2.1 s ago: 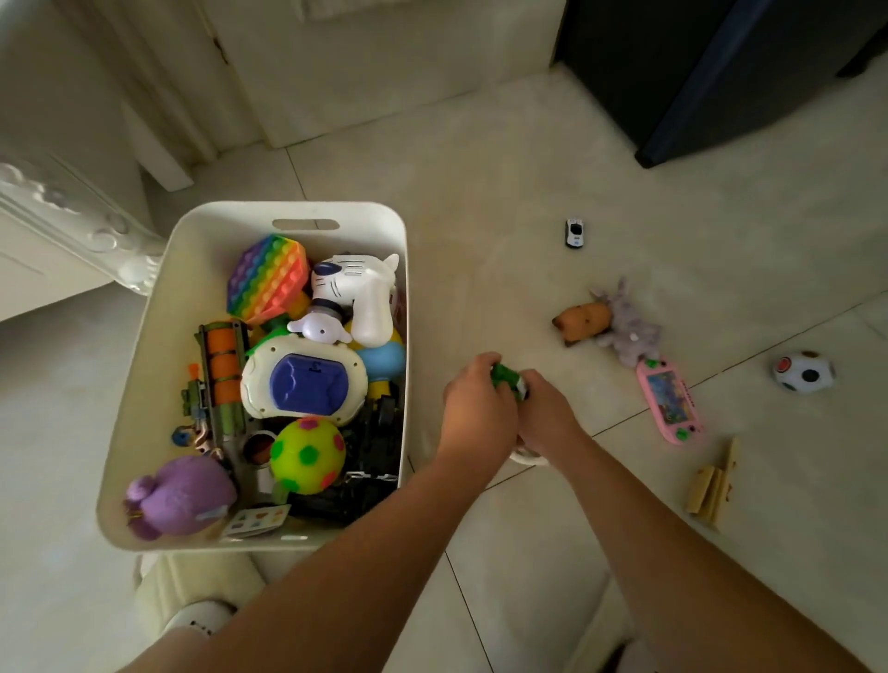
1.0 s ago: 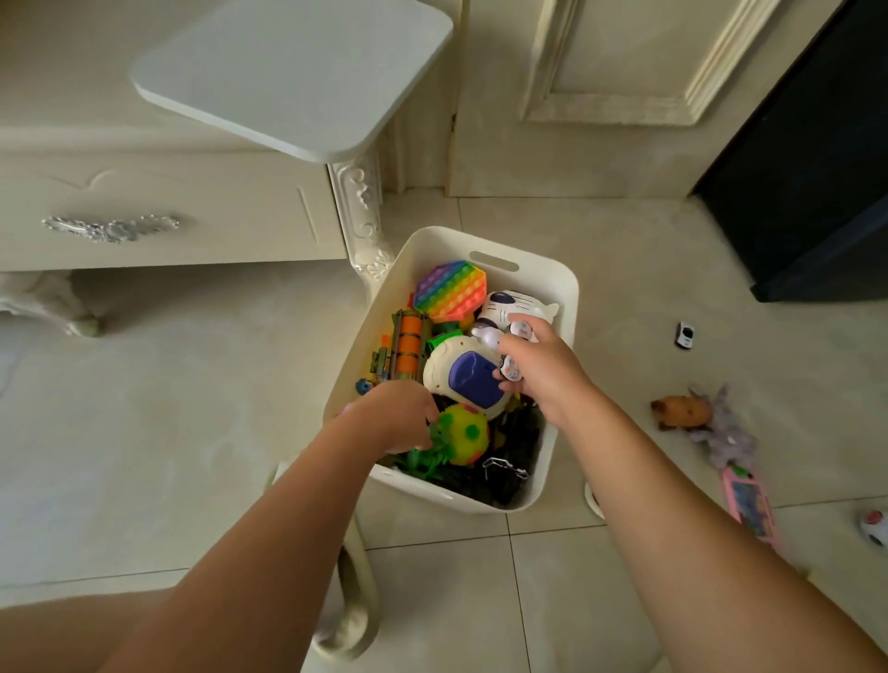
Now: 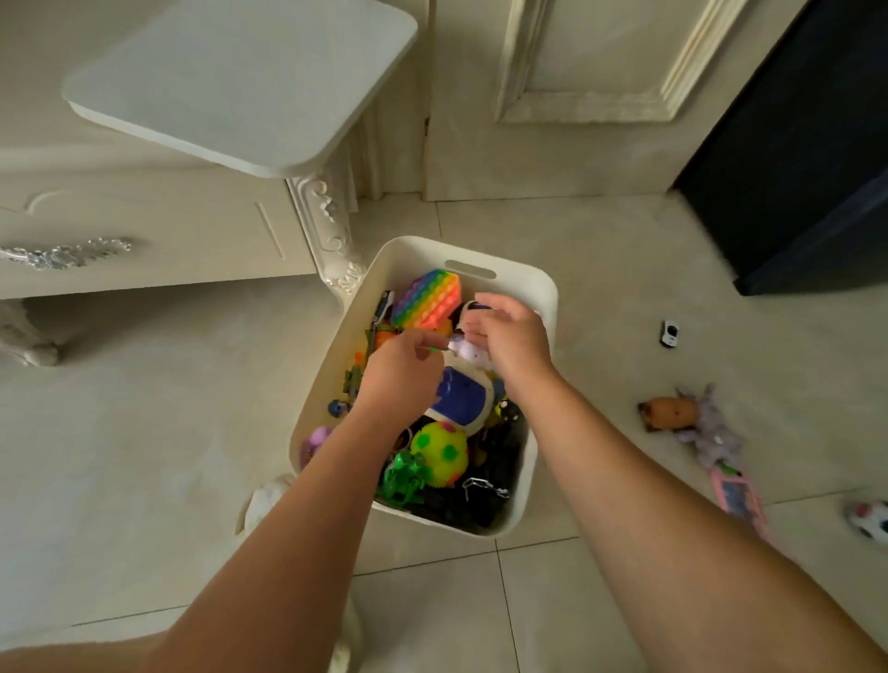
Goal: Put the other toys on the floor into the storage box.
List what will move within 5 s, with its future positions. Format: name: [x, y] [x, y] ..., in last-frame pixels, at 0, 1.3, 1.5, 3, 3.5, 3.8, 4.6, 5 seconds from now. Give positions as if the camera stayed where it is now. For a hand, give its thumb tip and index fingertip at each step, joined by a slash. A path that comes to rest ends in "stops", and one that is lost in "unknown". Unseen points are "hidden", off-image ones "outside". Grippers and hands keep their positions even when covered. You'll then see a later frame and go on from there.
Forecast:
yellow wooden toy plane: hidden [821, 576] [712, 508] [577, 393] [589, 371] [560, 350] [320, 297] [265, 315]
pink handheld water game: [740, 501] [740, 501] [740, 501] [607, 417] [631, 399] [612, 376] [373, 315] [309, 325]
white spiral ring toy: [591, 500] [591, 500] [591, 500] [591, 500] [590, 495] [611, 485] [486, 367] [353, 401]
left hand: [434, 352]/[449, 341] [723, 526]/[719, 522] [717, 495]/[702, 505] [633, 427]/[614, 416] [655, 403]/[617, 390] [634, 385]/[606, 369] [372, 318]/[362, 308] [307, 328]/[300, 320]
right hand: [483, 322]/[474, 300] [772, 568]/[786, 572] [705, 506]/[701, 492] [630, 437]/[618, 437] [602, 505]/[618, 503] [626, 488]/[624, 480] [488, 355]/[480, 325] [394, 367]/[396, 327]

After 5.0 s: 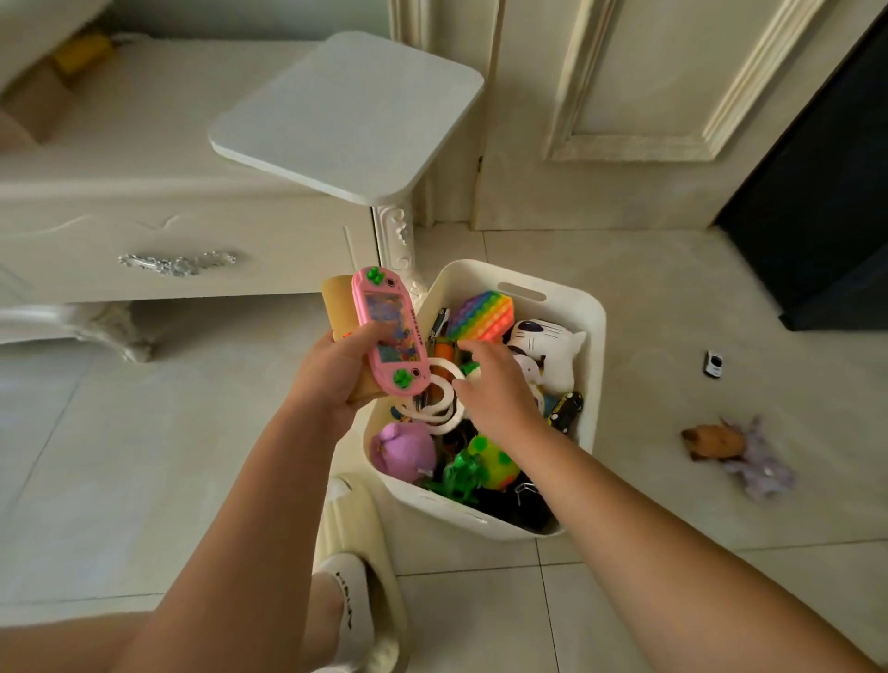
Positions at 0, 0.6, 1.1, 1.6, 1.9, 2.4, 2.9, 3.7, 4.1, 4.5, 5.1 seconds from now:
yellow wooden toy plane: [344, 322] [433, 361] [424, 360] [508, 311] [529, 318] [535, 313] [616, 342] stops
pink handheld water game: [390, 330] [476, 366] [460, 316] [521, 318] stops
white spiral ring toy: [431, 395] [461, 389] [482, 384] stops
brown capybara plush: [713, 443] [713, 443] [713, 443] [713, 443] [713, 443] [713, 443] [713, 443] [713, 443] [722, 442] [719, 446] [763, 401]
lilac bunny plush: [760, 463] [760, 463] [760, 463] [760, 463] [760, 463] [760, 463] [760, 463] [760, 463] [754, 457] [740, 456] [805, 385]
left hand: [392, 331]/[381, 326] [458, 335]/[459, 359] [440, 329]/[437, 351] [492, 323]/[510, 320] [504, 369]/[497, 343] [509, 371]/[499, 348] [531, 420]/[512, 366] [791, 480]/[796, 436] [730, 457]/[725, 422] [729, 454]/[715, 428] [785, 381]/[763, 403]
right hand: [458, 373]/[460, 338] [472, 352]/[481, 338] [476, 324]/[466, 311] [501, 335]/[515, 309] [550, 329]/[546, 293] [562, 336]/[552, 301] [635, 383]/[633, 336] [887, 490]/[866, 457] [751, 476]/[771, 457] [737, 466]/[759, 452] [852, 363]/[809, 383]

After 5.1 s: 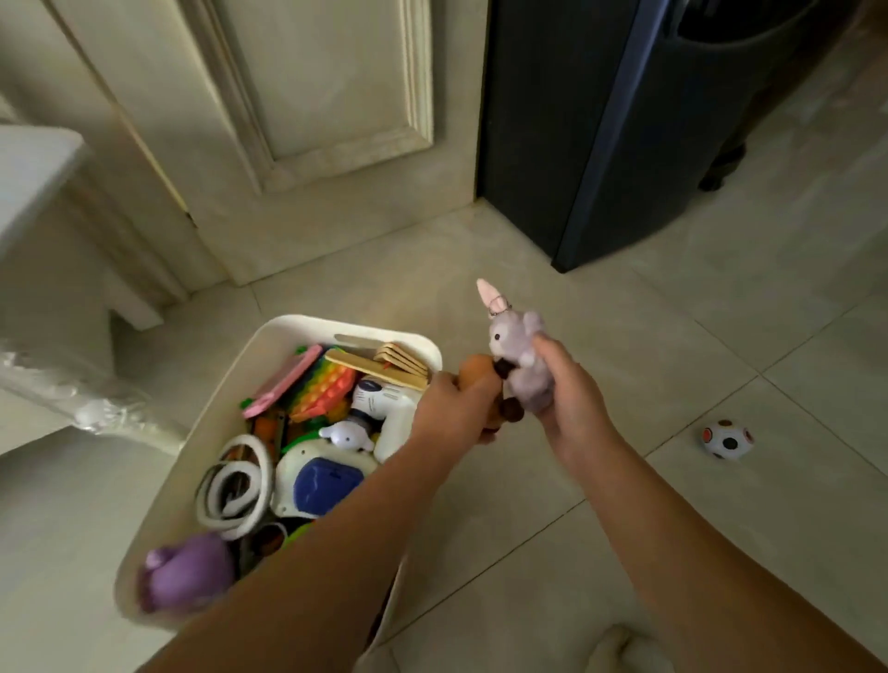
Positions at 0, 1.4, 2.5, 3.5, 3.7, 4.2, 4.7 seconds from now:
brown capybara plush: [486, 389] [401, 485] [380, 492] stops
lilac bunny plush: [519, 354] [417, 407] [316, 410] [327, 409] stops
white ball with colored dots: [726, 440] [726, 440] [726, 440] [655, 414] [564, 387] [480, 394] [484, 388]
white toy car with black roof: [505, 332] [505, 332] [505, 332] [505, 332] [505, 332] [505, 332] [522, 364]
left hand: [482, 367]/[482, 392] [384, 487]/[365, 479] [381, 405]/[400, 380] [616, 380]/[596, 382] [568, 356]/[579, 372] [478, 373]/[472, 383] [484, 366]/[475, 374]
right hand: [518, 331]/[502, 361] [389, 397]/[390, 366] [512, 399]/[473, 380] [650, 398]/[669, 389] [579, 361]/[564, 370] [502, 350]/[496, 332] [533, 368]/[530, 366]

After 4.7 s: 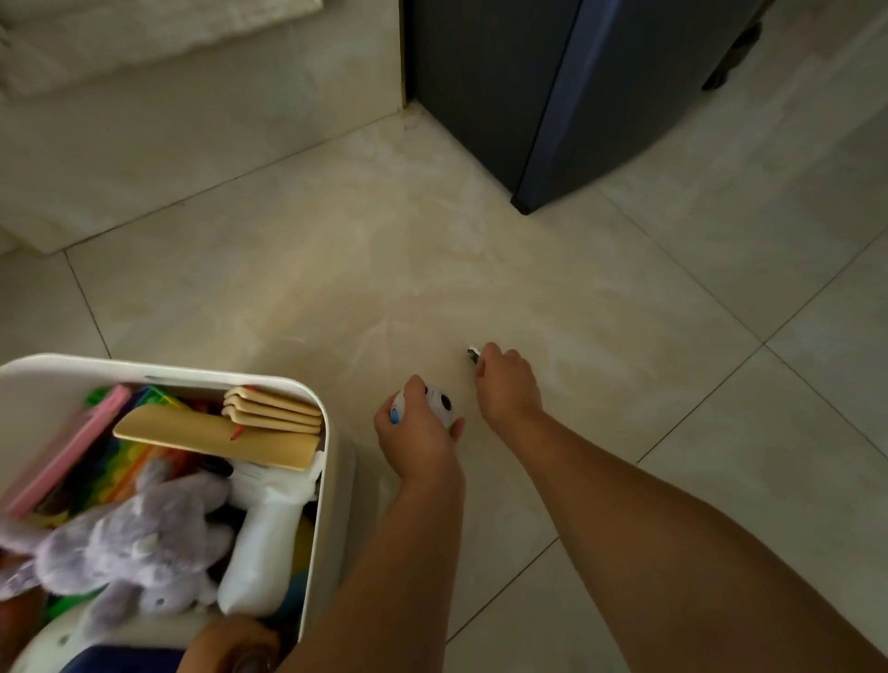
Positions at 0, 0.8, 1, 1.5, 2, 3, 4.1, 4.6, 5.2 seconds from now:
white ball with colored dots: [422, 409] outside hidden outside outside outside outside outside outside
white toy car with black roof: [476, 355] [246, 529] [136, 668] outside outside outside outside hidden hidden
yellow spotted light-up ball: outside outside outside outside outside outside outside outside [46, 614]
left hand: [418, 382]/[407, 391] outside outside outside outside outside outside outside outside
right hand: [490, 366]/[486, 360] [170, 665]/[162, 617] outside outside outside outside [331, 654]/[384, 570] outside outside/[9, 576]

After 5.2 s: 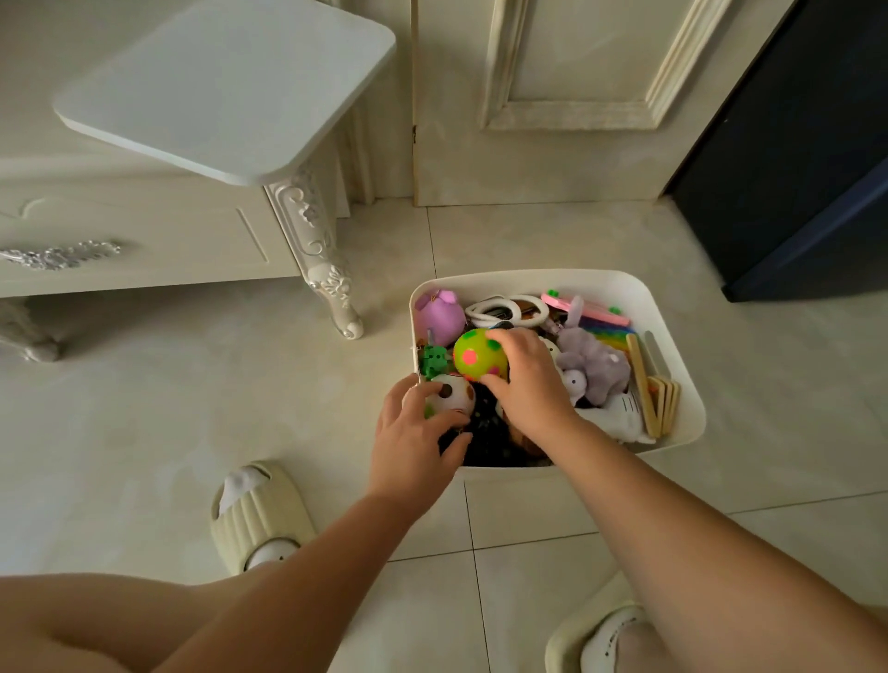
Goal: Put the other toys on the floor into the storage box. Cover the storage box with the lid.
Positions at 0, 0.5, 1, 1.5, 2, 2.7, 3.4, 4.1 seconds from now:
white box lid: [226, 86] [226, 86] [226, 86] [226, 86] [226, 77] [515, 219] [540, 339] [539, 341]
white ball with colored dots: [448, 398] [434, 378] [434, 378] [434, 378] [434, 378] [434, 378] hidden hidden
left hand: [462, 435]/[460, 413] [424, 431]/[416, 372] [403, 395]/[403, 335] [327, 237]/[295, 223] [226, 155]/[233, 167] [384, 249]/[396, 234] [411, 365]/[414, 345] [409, 370]/[405, 369]
right hand: [483, 374]/[490, 328] [597, 363]/[601, 328] [651, 416]/[691, 398] [476, 264]/[490, 229] [398, 223]/[401, 195] [652, 266]/[691, 261] [642, 370]/[687, 374] [642, 383]/[688, 388]

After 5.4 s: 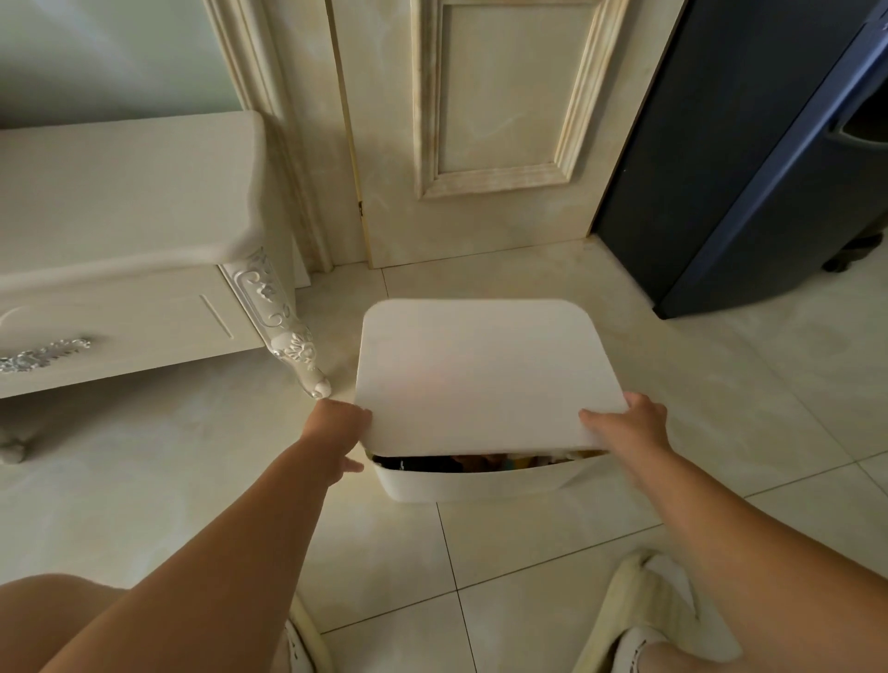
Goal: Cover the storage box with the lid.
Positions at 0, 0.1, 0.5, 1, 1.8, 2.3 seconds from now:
white storage box: [486, 444] [486, 444] [485, 444] [471, 402] [435, 295] [436, 284]
white box lid: [486, 377] [491, 391] [483, 383] [469, 349] [429, 241] [430, 231]
left hand: [370, 420]/[369, 417] [374, 435]/[372, 429] [380, 432]/[382, 430] [382, 389]/[382, 407] [368, 275]/[364, 288] [371, 261]/[365, 277]
right hand: [584, 413]/[616, 400] [589, 431]/[624, 421] [576, 414]/[604, 398] [576, 384]/[571, 355] [511, 266]/[529, 242] [510, 248]/[524, 231]

